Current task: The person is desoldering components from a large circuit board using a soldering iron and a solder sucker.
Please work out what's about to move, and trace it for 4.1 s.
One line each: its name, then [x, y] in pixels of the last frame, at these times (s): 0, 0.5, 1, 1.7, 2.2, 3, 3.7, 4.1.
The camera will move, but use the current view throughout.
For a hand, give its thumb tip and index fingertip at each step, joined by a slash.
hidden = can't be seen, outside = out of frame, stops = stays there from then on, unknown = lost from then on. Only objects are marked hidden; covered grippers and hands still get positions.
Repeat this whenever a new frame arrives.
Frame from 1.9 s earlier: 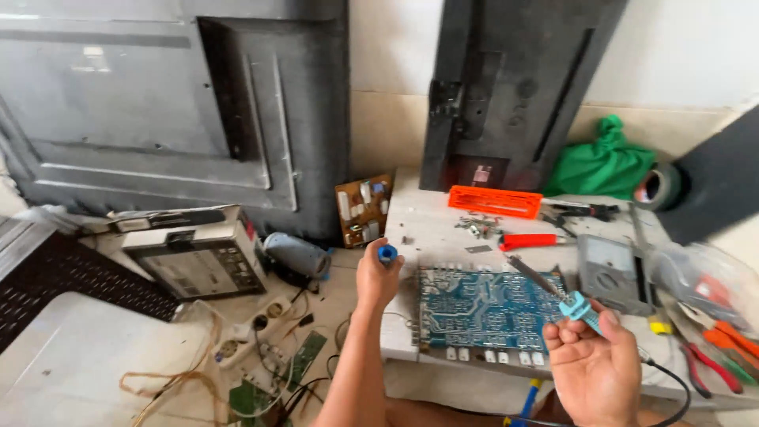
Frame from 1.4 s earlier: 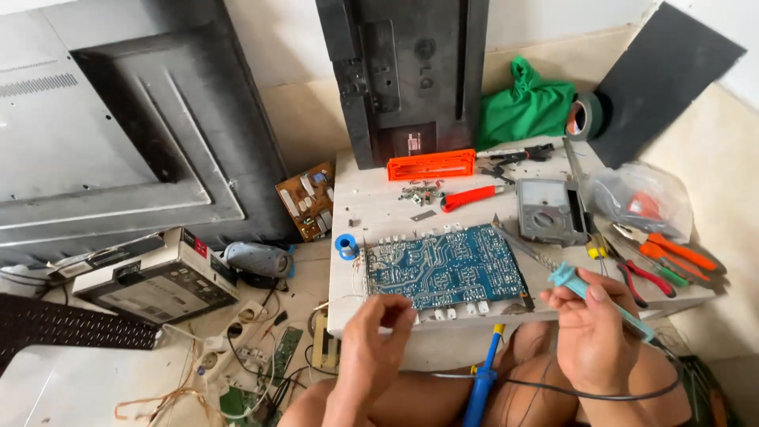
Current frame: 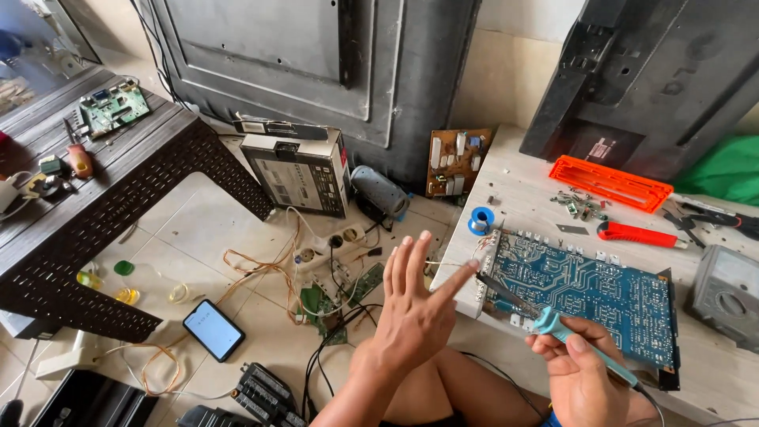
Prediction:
light blue soldering iron: [550, 323] [552, 341] [566, 353] [755, 388] outside [549, 324] outside [758, 295]
blue and yellow solder sucker: [553, 420] [553, 420] [553, 420] outside [389, 426] outside outside [531, 307]
left hand: [450, 299]/[476, 270] [424, 299]/[436, 252] [435, 297]/[429, 274] outside outside/[417, 423] unknown
right hand: [573, 338]/[567, 324] [571, 373]/[575, 350] [571, 378]/[577, 363] outside outside [563, 347]/[555, 329] outside outside

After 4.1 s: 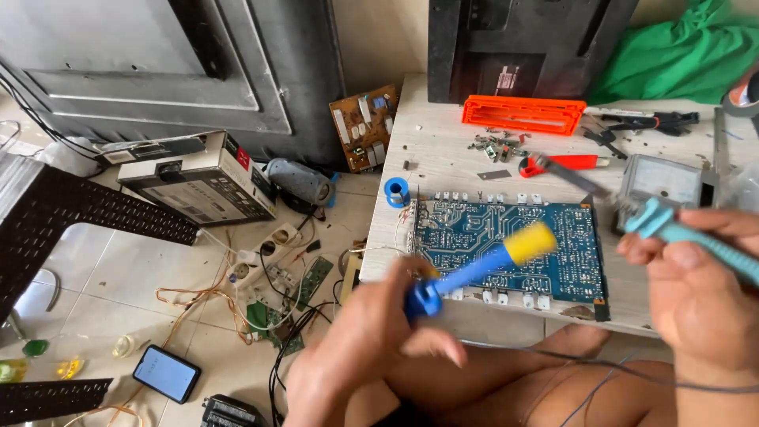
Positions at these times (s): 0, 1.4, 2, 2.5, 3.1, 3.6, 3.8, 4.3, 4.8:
light blue soldering iron: [653, 219] [567, 251] [552, 253] [538, 253] [532, 254] stops
blue and yellow solder sucker: [423, 297] [369, 167] [356, 163] [376, 173] [393, 178] [399, 180] [401, 180] [406, 181] [408, 181]
left hand: [468, 377]/[428, 310] [366, 173]/[367, 178] [345, 177]/[361, 173] [368, 192]/[379, 170] [396, 197]/[396, 173] [404, 197]/[401, 174] [406, 196]/[404, 174] [412, 198]/[410, 175] [416, 198]/[414, 175]
right hand: [667, 264]/[668, 229] [586, 256]/[583, 245] [571, 258]/[567, 246] [555, 255]/[552, 248] [545, 254]/[544, 250] stops

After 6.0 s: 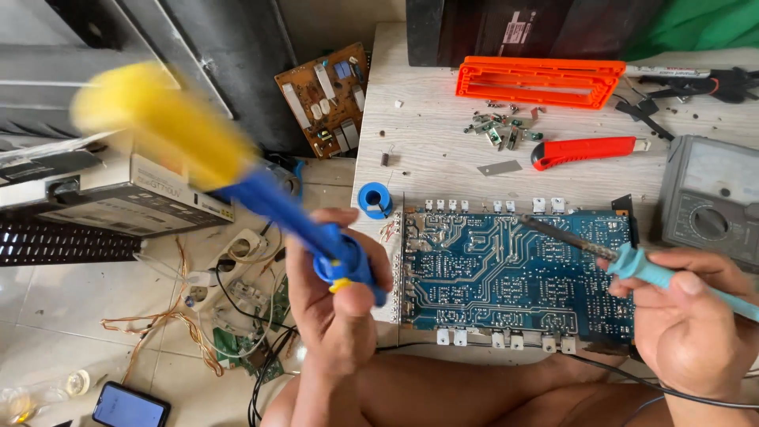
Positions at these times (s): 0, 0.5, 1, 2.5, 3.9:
light blue soldering iron: [629, 262] [657, 276] hidden outside outside
blue and yellow solder sucker: [338, 259] [539, 374] [285, 253] [299, 289] [289, 295]
left hand: [316, 303]/[319, 226] [549, 378]/[554, 365] [322, 244]/[372, 231] [238, 272]/[289, 274] [230, 286]/[277, 280]
right hand: [673, 282]/[655, 263] [648, 270]/[626, 259] outside outside outside

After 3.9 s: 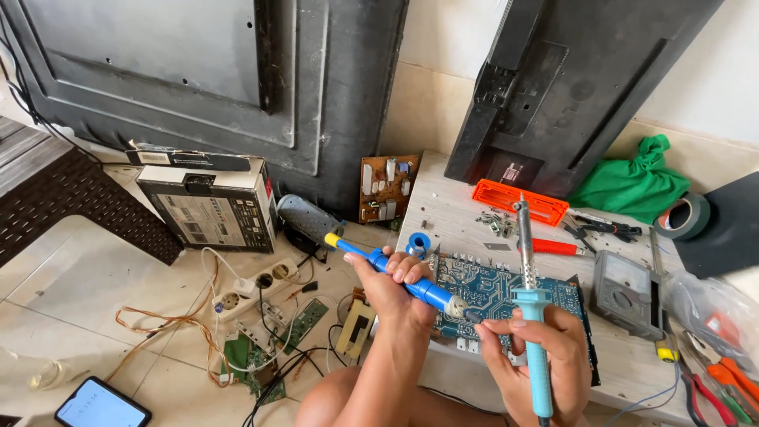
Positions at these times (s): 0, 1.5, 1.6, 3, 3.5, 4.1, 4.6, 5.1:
light blue soldering iron: [531, 304] [541, 319] [538, 321] [534, 321] [542, 319] [600, 332] [614, 298] [538, 316]
blue and yellow solder sucker: [388, 264] [463, 215] [467, 218] [480, 228] [494, 240] [537, 348] [503, 308] [449, 215]
left hand: [346, 254]/[388, 251] [472, 221]/[456, 211] [478, 223]/[461, 213] [496, 236]/[477, 223] [513, 245]/[494, 237] [552, 360]/[526, 346] [524, 342]/[494, 319] [452, 220]/[447, 206]
right hand: [480, 329]/[514, 326] [552, 320]/[548, 318] [550, 323]/[546, 320] [544, 324]/[542, 320] [547, 329]/[545, 322] [648, 331]/[630, 320] [623, 318]/[627, 302] [551, 321]/[546, 314]

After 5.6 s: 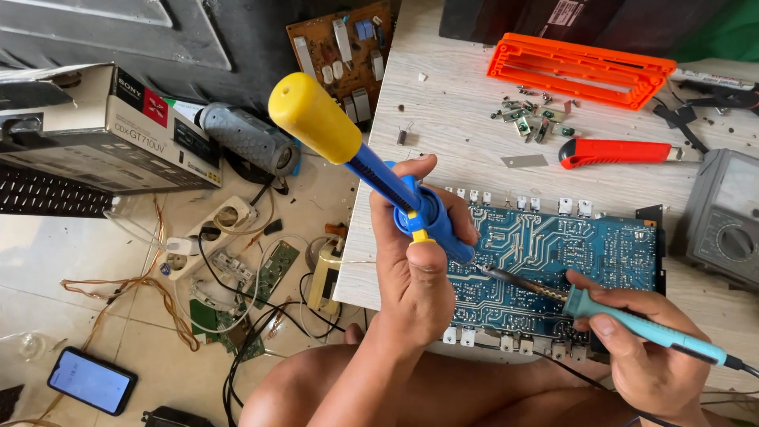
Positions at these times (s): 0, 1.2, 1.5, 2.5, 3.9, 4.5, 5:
light blue soldering iron: [580, 302] [577, 303] [577, 303] [575, 303] [692, 305] [582, 308] [575, 309]
blue and yellow solder sucker: [415, 210] [428, 213] [432, 212] [456, 220] [536, 376] [378, 179] [425, 189]
left hand: [420, 258]/[433, 168] [435, 258]/[442, 172] [438, 259]/[446, 171] [468, 263]/[469, 180] [517, 372]/[527, 346] [362, 219]/[381, 145] [430, 228]/[427, 161]
right hand: [601, 314]/[596, 302] [598, 314]/[591, 303] [596, 314]/[591, 304] [596, 316]/[589, 302] [733, 357]/[716, 318] [609, 324]/[602, 313] [600, 320]/[592, 309]

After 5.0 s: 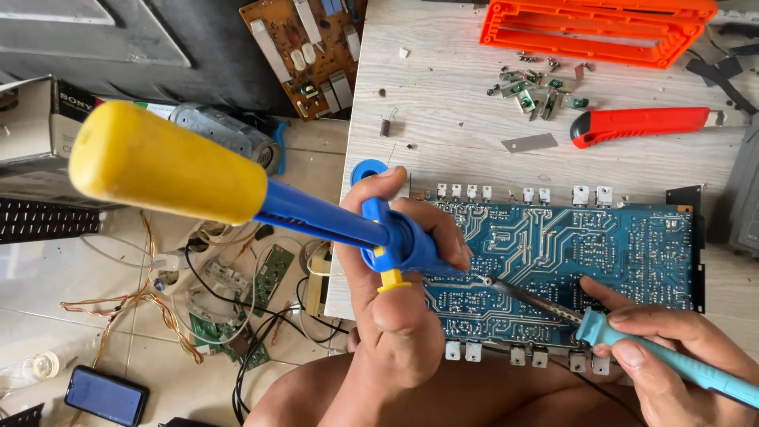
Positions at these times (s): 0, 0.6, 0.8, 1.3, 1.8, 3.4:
light blue soldering iron: [595, 329] [592, 329] [591, 329] [592, 330] [593, 334] outside
blue and yellow solder sucker: [387, 237] [413, 249] [421, 252] [447, 264] [512, 315] outside
left hand: [384, 315]/[396, 186] [424, 320]/[427, 193] [434, 327]/[433, 197] [471, 343]/[456, 203] [549, 387]/[528, 262] outside
right hand: [625, 343]/[615, 329] [623, 342]/[617, 327] [622, 339]/[611, 329] [623, 340]/[615, 329] [620, 353]/[611, 337] outside

